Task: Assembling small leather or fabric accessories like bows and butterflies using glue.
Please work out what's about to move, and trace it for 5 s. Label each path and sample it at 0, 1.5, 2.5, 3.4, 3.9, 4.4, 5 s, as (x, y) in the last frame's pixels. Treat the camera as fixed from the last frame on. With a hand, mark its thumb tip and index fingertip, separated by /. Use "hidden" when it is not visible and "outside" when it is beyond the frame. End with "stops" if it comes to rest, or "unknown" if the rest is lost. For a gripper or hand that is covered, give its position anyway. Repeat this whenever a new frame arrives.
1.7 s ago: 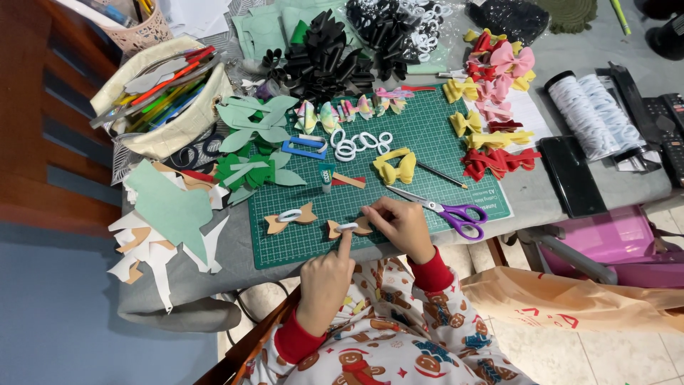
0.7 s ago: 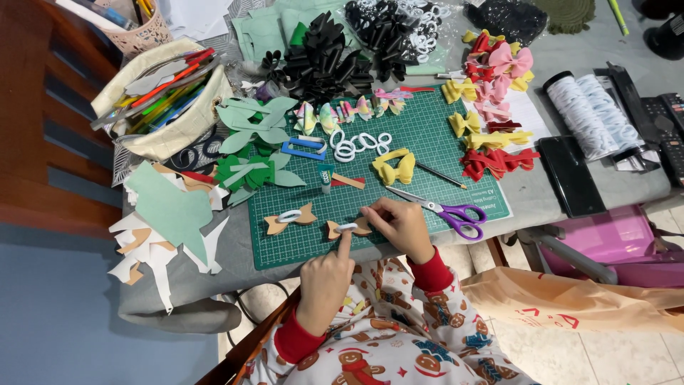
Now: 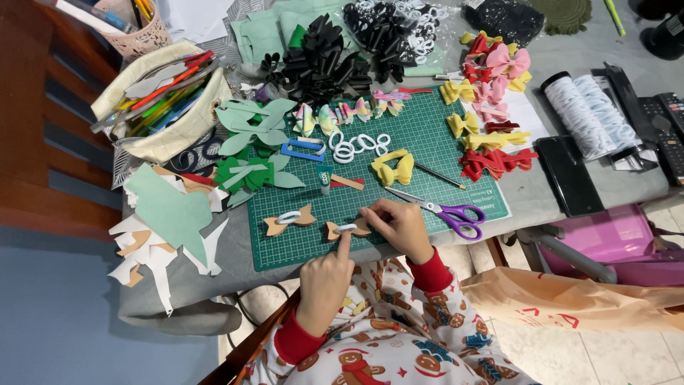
tan bow with white hair tie: (347, 228) (347, 231) (339, 231) (313, 242) (283, 230) (273, 217) (273, 217)
flat yellow butterfly cutout: (400, 170) (400, 170) (400, 170) (400, 170) (400, 170) (402, 174) (368, 244)
left hand: (344, 258)/(344, 230) (346, 260)/(344, 232) (346, 261)/(344, 235) (321, 258)/(303, 232) (295, 243)/(282, 230) (278, 237)/(257, 220) (356, 249)/(370, 223)
right hand: (363, 213)/(368, 213) (366, 216)/(371, 217) (362, 245)/(361, 211) (351, 251)/(348, 217) (371, 234)/(370, 205) (405, 187)/(405, 165) (378, 261)/(374, 231)

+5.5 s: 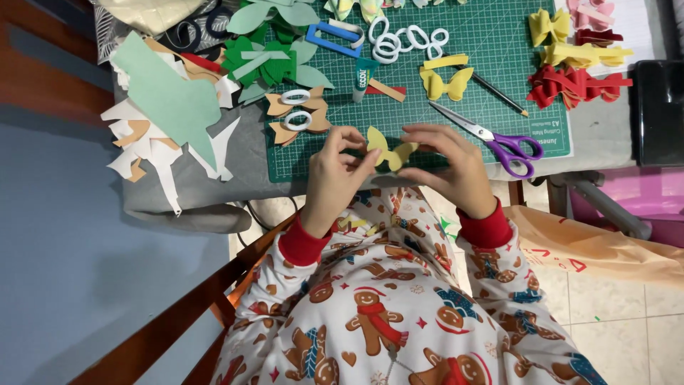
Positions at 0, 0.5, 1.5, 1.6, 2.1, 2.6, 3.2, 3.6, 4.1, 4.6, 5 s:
teal glue tube: (363, 78) (363, 78) (465, 89) (461, 104) (437, 124) (416, 134) (442, 140) (451, 158) (454, 159) (459, 154) (465, 153)
left hand: (378, 152)/(362, 141) (365, 122)/(333, 98) (386, 148)/(369, 118) (396, 189)/(381, 153) (415, 206)/(393, 153) (413, 207)/(391, 155) (394, 178)/(387, 152) (391, 172)/(401, 167) (397, 181)/(410, 179) (404, 191)/(411, 179) (398, 187)/(406, 185)
right hand: (403, 170)/(409, 136) (405, 144)/(403, 126) (495, 85)/(484, 83) (491, 100)/(481, 97) (459, 120)/(448, 111) (426, 132)/(426, 130) (465, 133)/(455, 132) (471, 151)/(469, 150) (482, 153)/(476, 147) (486, 147)/(476, 141) (494, 147)/(483, 140)

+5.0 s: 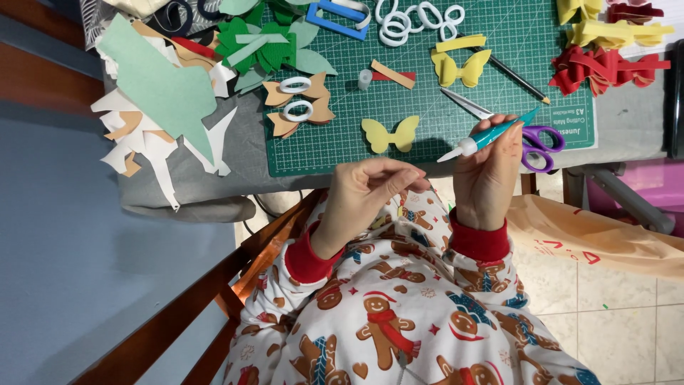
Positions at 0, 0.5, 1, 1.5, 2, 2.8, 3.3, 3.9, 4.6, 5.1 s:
teal glue tube: (486, 137) (487, 135) (486, 133) (482, 132) (482, 133) (483, 132) (484, 132) (486, 131) (486, 129) (477, 122)
left hand: (411, 175)/(419, 172) (403, 176)/(418, 178) (417, 206)/(431, 192) (403, 195)/(404, 187) (416, 211)/(412, 197) (410, 202)/(407, 200) (408, 202)/(413, 205) (424, 217)/(418, 205) (425, 216)/(416, 202) (400, 210)/(401, 201)
right hand: (519, 130)/(508, 121) (518, 127)/(506, 119) (518, 126)/(502, 119) (514, 125)/(500, 120) (513, 123)/(497, 119) (515, 124)/(498, 120) (516, 124)/(502, 119) (520, 123)/(501, 119) (518, 121)/(498, 118) (506, 117)/(491, 113)

